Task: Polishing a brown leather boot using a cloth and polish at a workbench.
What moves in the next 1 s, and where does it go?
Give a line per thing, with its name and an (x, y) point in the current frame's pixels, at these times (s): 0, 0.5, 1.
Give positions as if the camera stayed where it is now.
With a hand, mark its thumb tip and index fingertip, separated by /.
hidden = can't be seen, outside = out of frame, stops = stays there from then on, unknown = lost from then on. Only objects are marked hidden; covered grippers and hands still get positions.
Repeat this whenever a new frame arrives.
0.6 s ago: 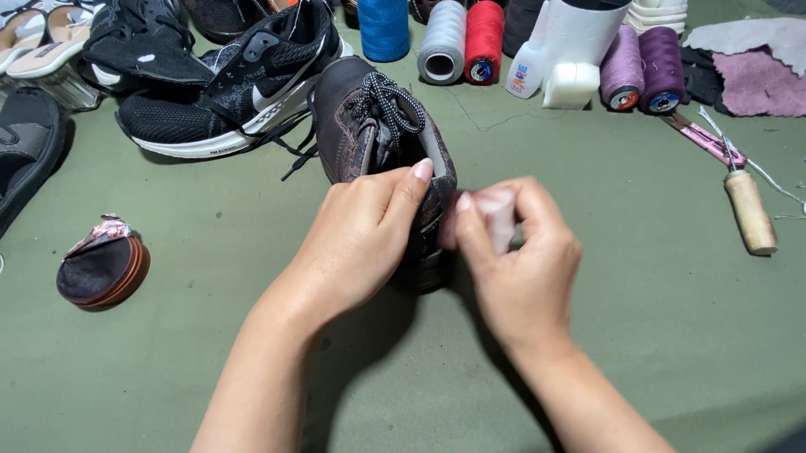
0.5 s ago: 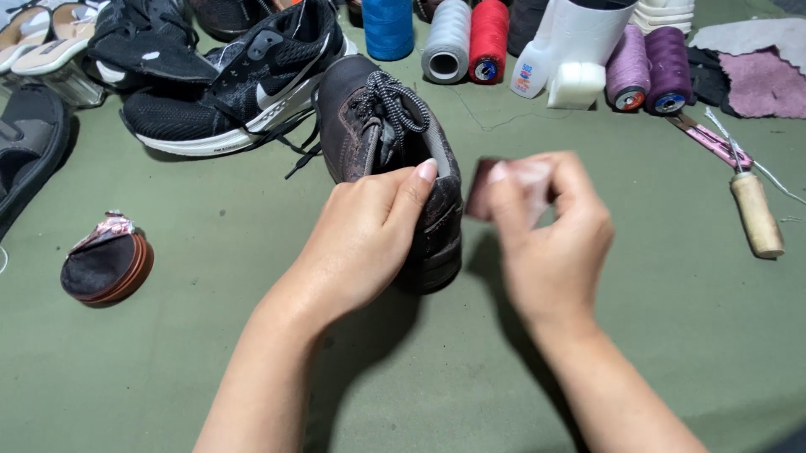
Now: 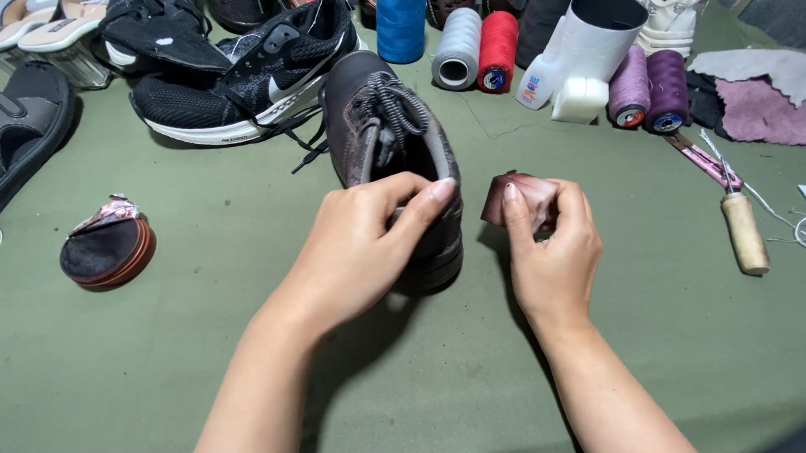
brown leather boot: (393, 155) (320, 177) (296, 184)
left hand: (442, 187)/(441, 221) (278, 243)/(334, 252) (264, 223)/(291, 263)

